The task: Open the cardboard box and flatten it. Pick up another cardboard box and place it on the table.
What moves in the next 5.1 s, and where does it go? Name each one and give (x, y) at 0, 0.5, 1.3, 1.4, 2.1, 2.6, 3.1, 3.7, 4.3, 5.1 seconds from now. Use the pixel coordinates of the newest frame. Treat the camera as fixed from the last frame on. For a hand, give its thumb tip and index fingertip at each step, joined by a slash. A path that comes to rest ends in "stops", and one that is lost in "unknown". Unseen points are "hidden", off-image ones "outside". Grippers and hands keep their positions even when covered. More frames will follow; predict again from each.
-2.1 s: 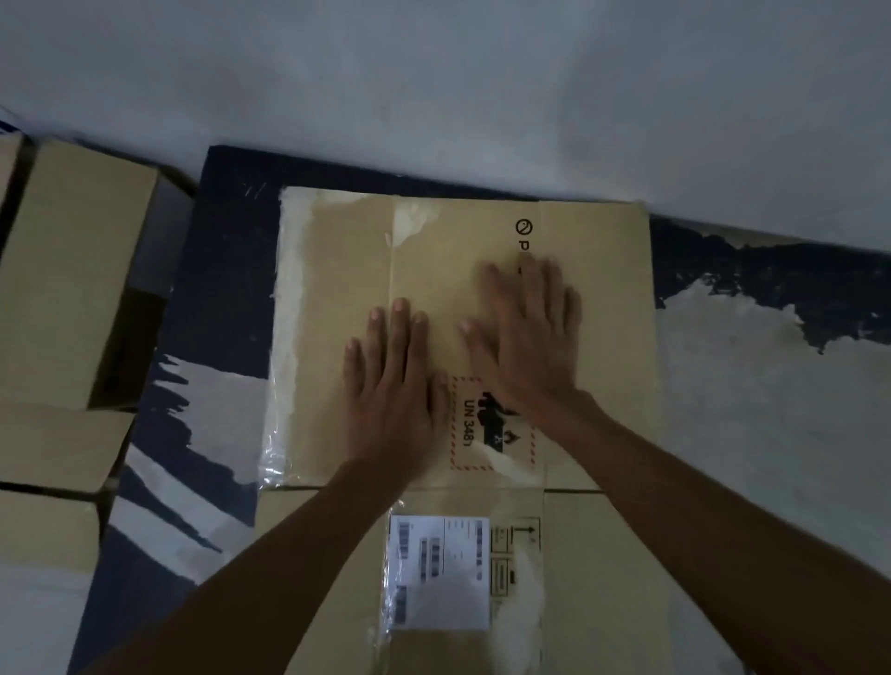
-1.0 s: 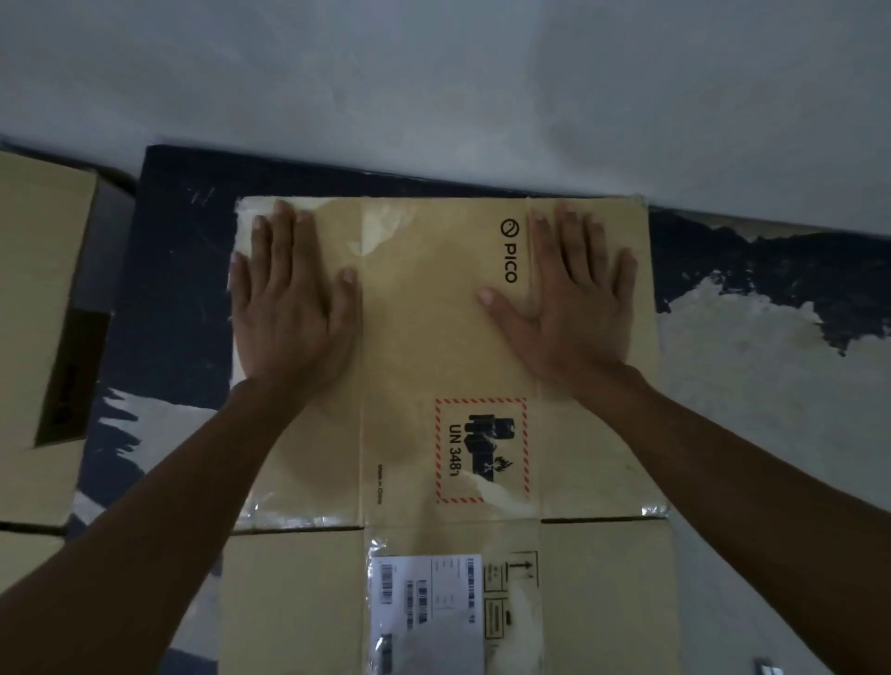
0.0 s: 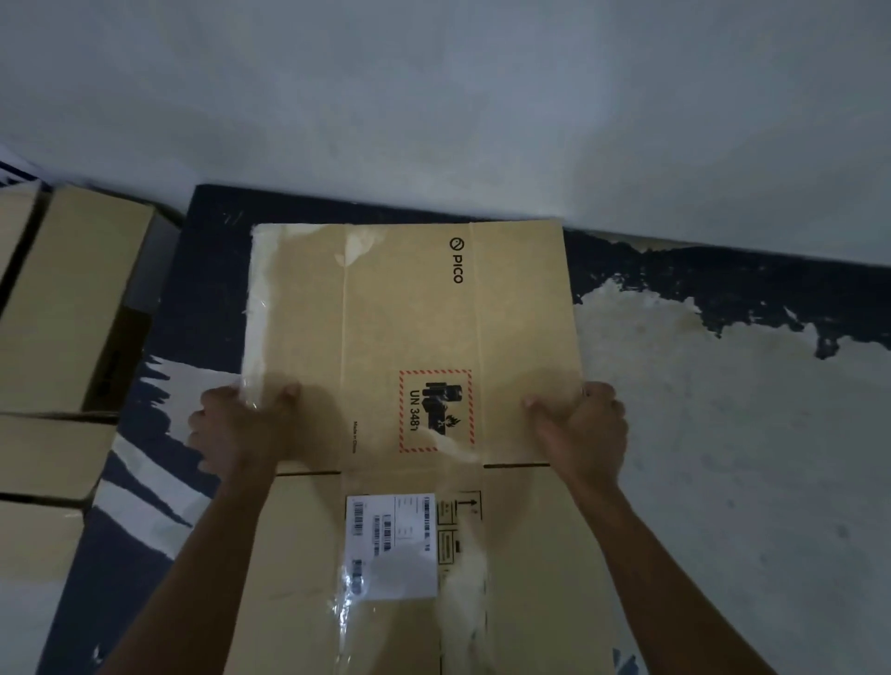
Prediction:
flattened cardboard box with red hazard label: (415, 466) (410, 493) (849, 662) outside outside outside outside outside stops
left hand: (305, 376)/(248, 400) (255, 403)/(249, 390) (663, 471)/(656, 463) (742, 478)/(731, 468) (855, 426)/(822, 421) (834, 417)/(785, 405) (839, 407)/(779, 370) (722, 588)/(711, 565) outside outside
right hand: (527, 401)/(581, 393) (567, 391)/(575, 385) outside outside outside outside outside (878, 604)/(853, 550) outside outside

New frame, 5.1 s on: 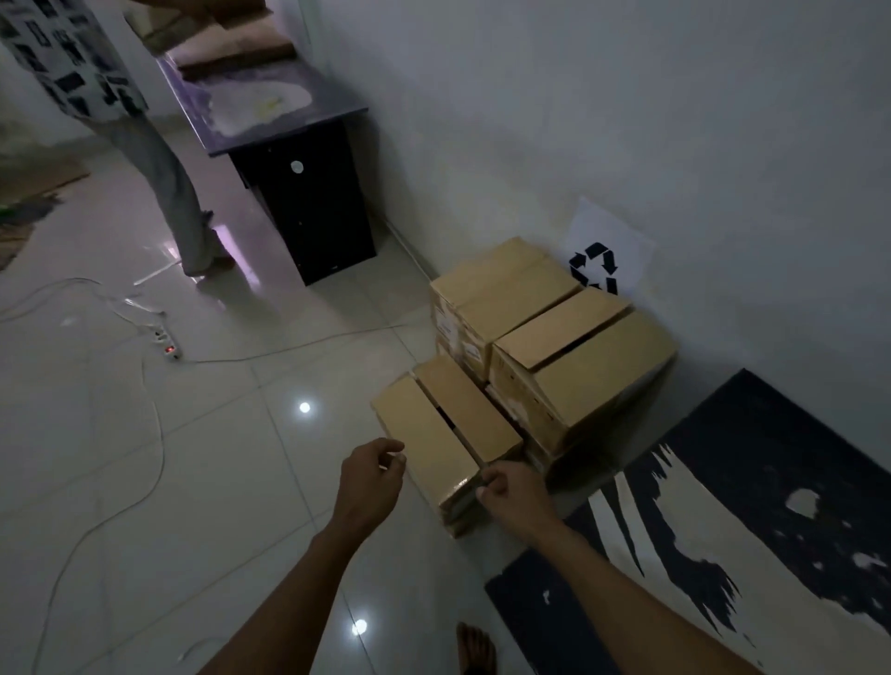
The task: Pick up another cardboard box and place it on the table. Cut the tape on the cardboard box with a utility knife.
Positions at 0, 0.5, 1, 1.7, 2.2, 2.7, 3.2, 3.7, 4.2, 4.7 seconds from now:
taped PICO cardboard box with blank white label: (445, 434) (445, 434) (445, 434) (437, 412) (427, 360) (509, 543) outside outside outside outside
left hand: (396, 454)/(401, 445) (394, 380)/(399, 379) (380, 383)/(381, 375) (392, 390)/(389, 387) (375, 292)/(382, 308) (425, 426)/(493, 371) (821, 662)/(854, 570) outside outside outside
right hand: (477, 492)/(479, 477) (451, 435)/(454, 432) (439, 455)/(463, 459) (445, 456)/(460, 460) (467, 413)/(475, 420) outside outside outside outside outside

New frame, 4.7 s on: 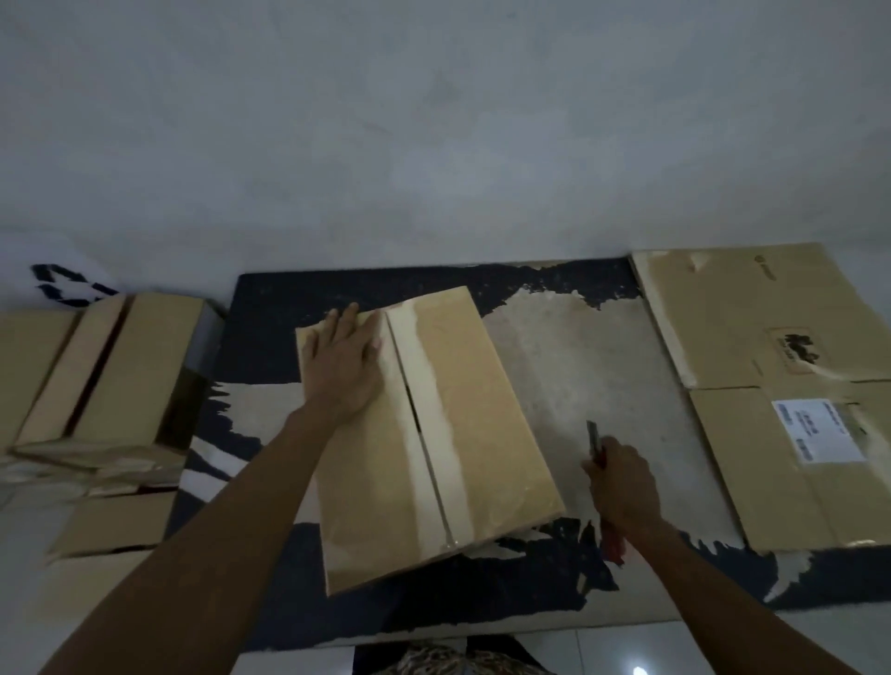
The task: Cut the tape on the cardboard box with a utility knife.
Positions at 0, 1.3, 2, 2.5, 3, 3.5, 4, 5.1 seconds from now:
red utility knife: (608, 501) (418, 397) (417, 376) (473, 509) (486, 557) outside (506, 564) (574, 567)
left hand: (370, 337)/(372, 308) (352, 341)/(351, 314) (355, 345)/(352, 315) (351, 342)/(349, 312) (389, 445)/(368, 396) (385, 446)/(370, 405) (419, 578)/(381, 462) (414, 574)/(379, 473)
right hand: (588, 460)/(597, 463) (365, 341)/(384, 330) (355, 335)/(376, 316) (409, 448)/(414, 445) (425, 498)/(432, 487) (445, 599)/(454, 578) (479, 575)/(482, 594) (474, 560)/(493, 561)

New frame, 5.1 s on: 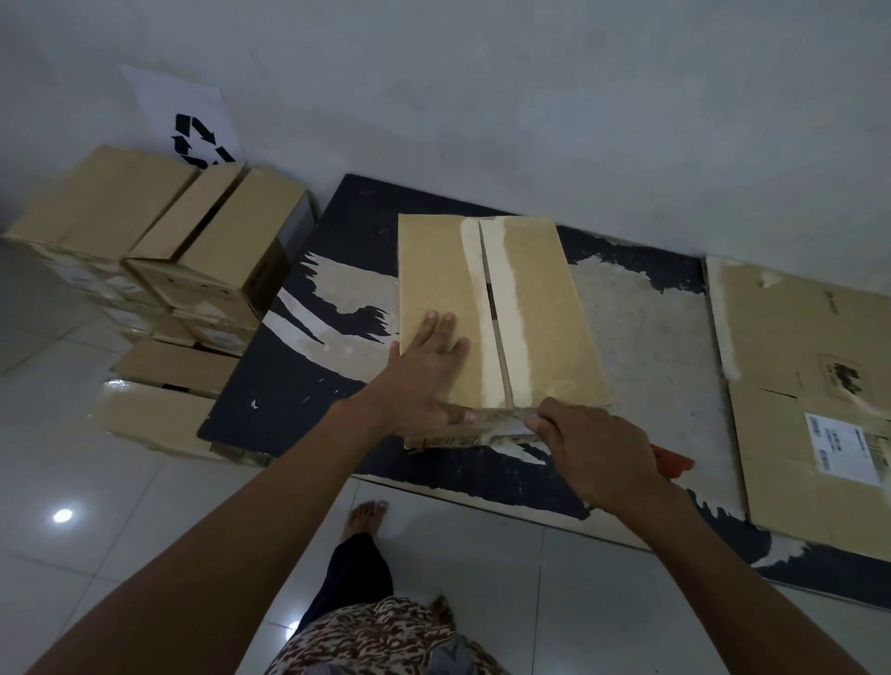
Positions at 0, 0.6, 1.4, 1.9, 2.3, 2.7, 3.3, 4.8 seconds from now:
taped PICO cardboard box with blank white label: (496, 323) (497, 326) (499, 320) (494, 325) (497, 364) (498, 335) (502, 305) (499, 304)
red utility knife: (613, 448) (604, 411) (612, 406) (608, 398) (670, 388) (588, 444) (537, 416) (588, 423)
left hand: (473, 414)/(461, 334) (498, 413)/(465, 339) (496, 398)/(482, 353) (463, 323)/(413, 292) (476, 312)/(507, 269) (495, 276)/(480, 196) (458, 309)/(446, 275) (454, 378)/(451, 330)
right hand: (533, 410)/(543, 425) (547, 410)/(581, 407) (539, 391)/(565, 362) (560, 393)/(584, 413) (608, 374)/(648, 379) (575, 386)/(565, 414) (515, 408)/(524, 417) (532, 408)/(540, 408)

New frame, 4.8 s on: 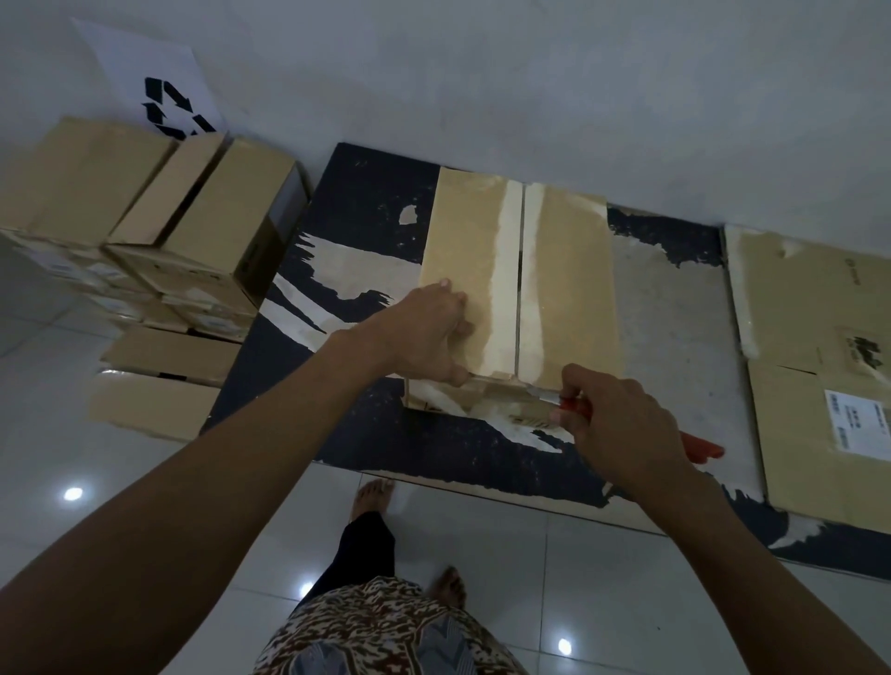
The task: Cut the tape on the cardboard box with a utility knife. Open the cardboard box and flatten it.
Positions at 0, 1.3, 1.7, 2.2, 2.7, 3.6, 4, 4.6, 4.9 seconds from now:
taped PICO cardboard box with blank white label: (518, 292) (519, 296) (519, 294) (520, 289) (525, 293) (529, 286) (490, 284) (519, 277) (526, 286)
red utility knife: (620, 425) (572, 359) (555, 364) (655, 375) (636, 448) (635, 460) stops
left hand: (471, 375)/(465, 321) (477, 381)/(469, 328) (469, 376)/(472, 318) (472, 381)/(465, 322) (475, 377)/(472, 321) (479, 336)/(481, 288) (364, 315)/(335, 301) (500, 306)/(486, 242) (517, 337)/(501, 236)
right hand: (555, 405)/(565, 406) (523, 396)/(524, 330) (539, 396)/(518, 352) (612, 363)/(627, 309) (631, 424)/(635, 419) (518, 380)/(551, 322) (539, 349)/(540, 303) (679, 303)/(691, 281) (663, 356)/(674, 353)

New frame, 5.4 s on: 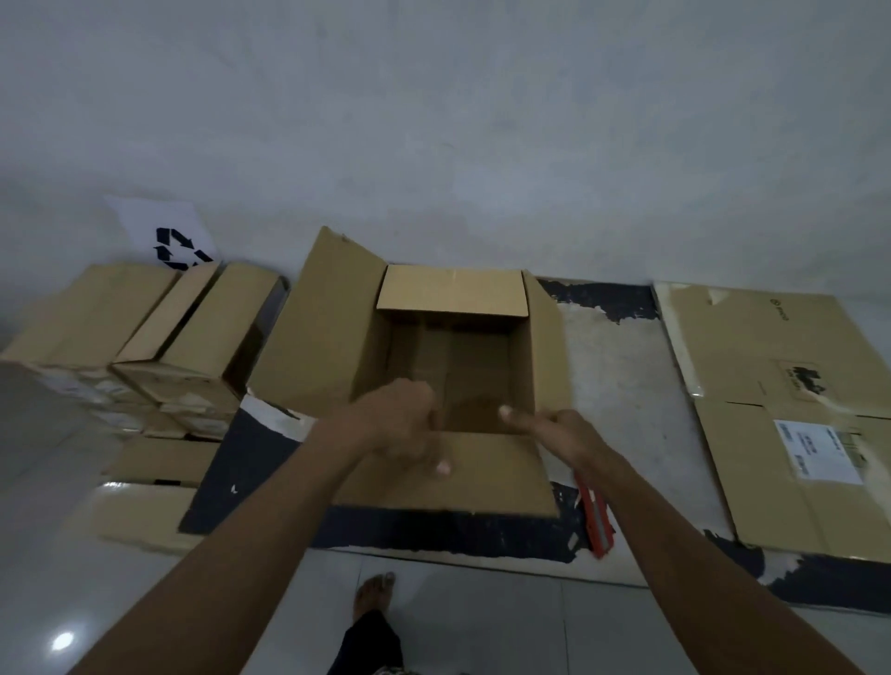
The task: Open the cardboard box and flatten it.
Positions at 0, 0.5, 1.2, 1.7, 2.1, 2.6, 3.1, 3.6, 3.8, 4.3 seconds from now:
taped PICO cardboard box with blank white label: (445, 383) (442, 373) (437, 368) (440, 364) (445, 350) (471, 351) (450, 337) (433, 350) (430, 342) (439, 341)
left hand: (452, 470)/(436, 435) (448, 459)/(435, 444) (476, 287)/(463, 247) (474, 275)/(467, 271) (544, 350)/(551, 347) (427, 270)/(445, 283) (386, 288)/(411, 297) (390, 282)/(404, 293) (386, 289)/(405, 292) (390, 282)/(408, 288)
right hand: (503, 402)/(534, 418) (528, 432)/(547, 417) (514, 368)/(532, 327) (514, 342)/(536, 328) (567, 367)/(572, 365) (541, 357)/(531, 372) (459, 285)/(475, 261) (439, 293)/(477, 297) (463, 275)/(507, 327) (474, 329)/(478, 359)

